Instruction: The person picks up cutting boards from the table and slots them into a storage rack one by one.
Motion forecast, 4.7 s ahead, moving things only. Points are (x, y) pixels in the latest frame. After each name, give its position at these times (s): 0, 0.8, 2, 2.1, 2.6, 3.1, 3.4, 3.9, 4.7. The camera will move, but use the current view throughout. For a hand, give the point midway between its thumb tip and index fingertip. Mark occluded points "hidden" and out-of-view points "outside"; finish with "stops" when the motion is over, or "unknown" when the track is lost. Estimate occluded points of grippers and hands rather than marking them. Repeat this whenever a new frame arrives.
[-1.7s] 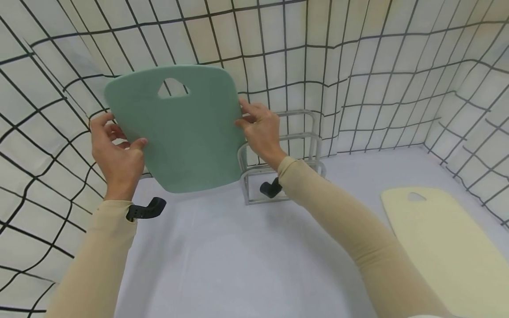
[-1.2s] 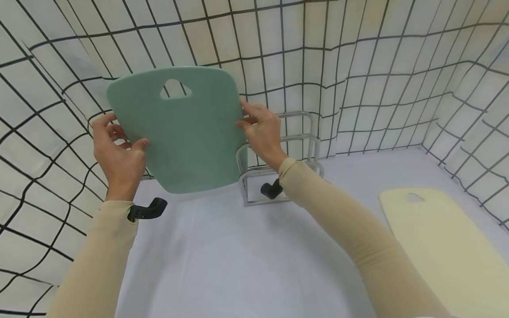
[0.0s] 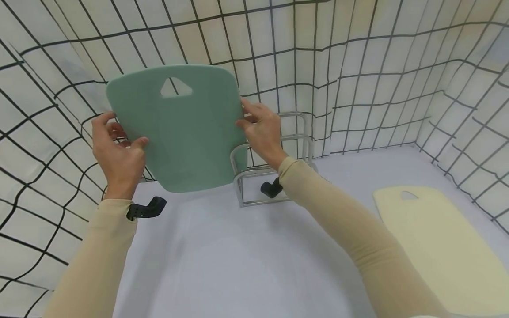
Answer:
green cutting board: (185, 132) (190, 130) (196, 128) (197, 128) (202, 126) (207, 125) (211, 124) (216, 124) (221, 123)
left hand: (123, 123) (128, 120) (136, 118) (137, 117) (143, 116) (148, 114) (153, 113) (158, 113) (163, 112)
right hand: (229, 109) (235, 107) (241, 105) (242, 105) (246, 104) (252, 102) (256, 102) (261, 101) (266, 99)

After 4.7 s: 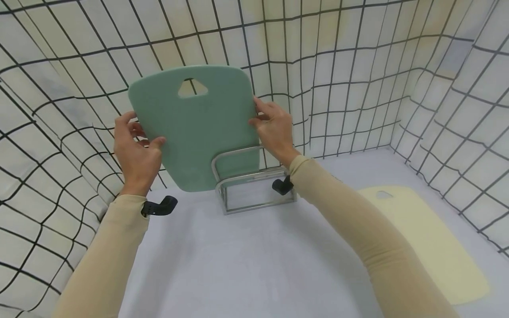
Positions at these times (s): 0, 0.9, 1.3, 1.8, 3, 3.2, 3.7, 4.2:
green cutting board: (200, 133) (206, 132) (208, 131) (211, 130) (218, 129) (218, 130) (221, 131) (224, 131)
left hand: (142, 124) (148, 123) (151, 123) (155, 122) (163, 121) (164, 121) (167, 123) (169, 122)
right hand: (242, 109) (247, 107) (249, 107) (252, 106) (258, 106) (258, 106) (260, 106) (263, 106)

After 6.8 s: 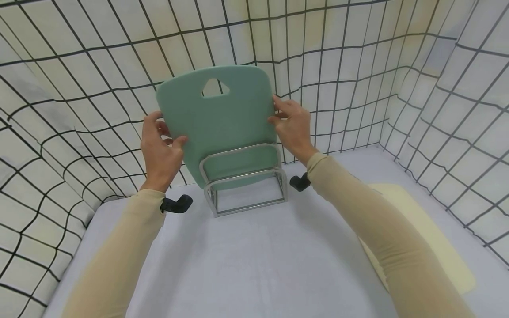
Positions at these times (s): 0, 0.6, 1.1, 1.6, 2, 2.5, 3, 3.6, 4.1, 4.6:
left hand: (166, 124) (170, 125) (173, 125) (174, 126) (176, 126) (177, 126) (177, 125) stops

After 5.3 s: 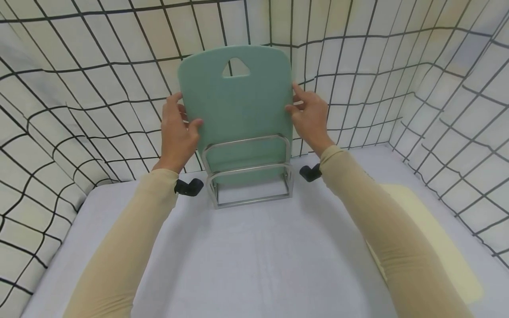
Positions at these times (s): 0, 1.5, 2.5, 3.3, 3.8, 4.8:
left hand: (184, 107) (184, 105) (182, 107) (181, 108) (182, 109) (176, 120)
right hand: (281, 95) (279, 94) (274, 102) (273, 104) (274, 105) (284, 116)

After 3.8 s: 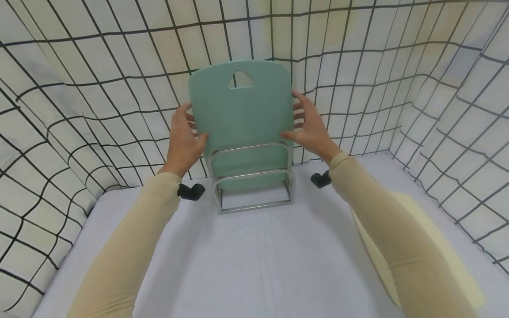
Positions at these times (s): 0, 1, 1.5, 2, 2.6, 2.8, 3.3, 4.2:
left hand: (189, 118) (184, 129) (185, 134) (188, 140) (196, 143) (200, 145) (212, 155) (235, 170)
right hand: (276, 114) (286, 125) (290, 131) (296, 137) (309, 145) (315, 149) (334, 157) (355, 166)

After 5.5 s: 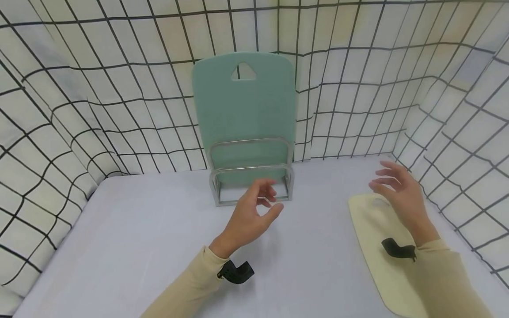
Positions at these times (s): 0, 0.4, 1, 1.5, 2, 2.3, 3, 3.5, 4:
left hand: (270, 195) (278, 202) (299, 216) (313, 226) (327, 225) (330, 219) (336, 224) (337, 227) (339, 229)
right hand: (363, 173) (359, 181) (362, 192) (372, 198) (383, 196) (389, 197) (395, 200) (400, 204) (404, 211)

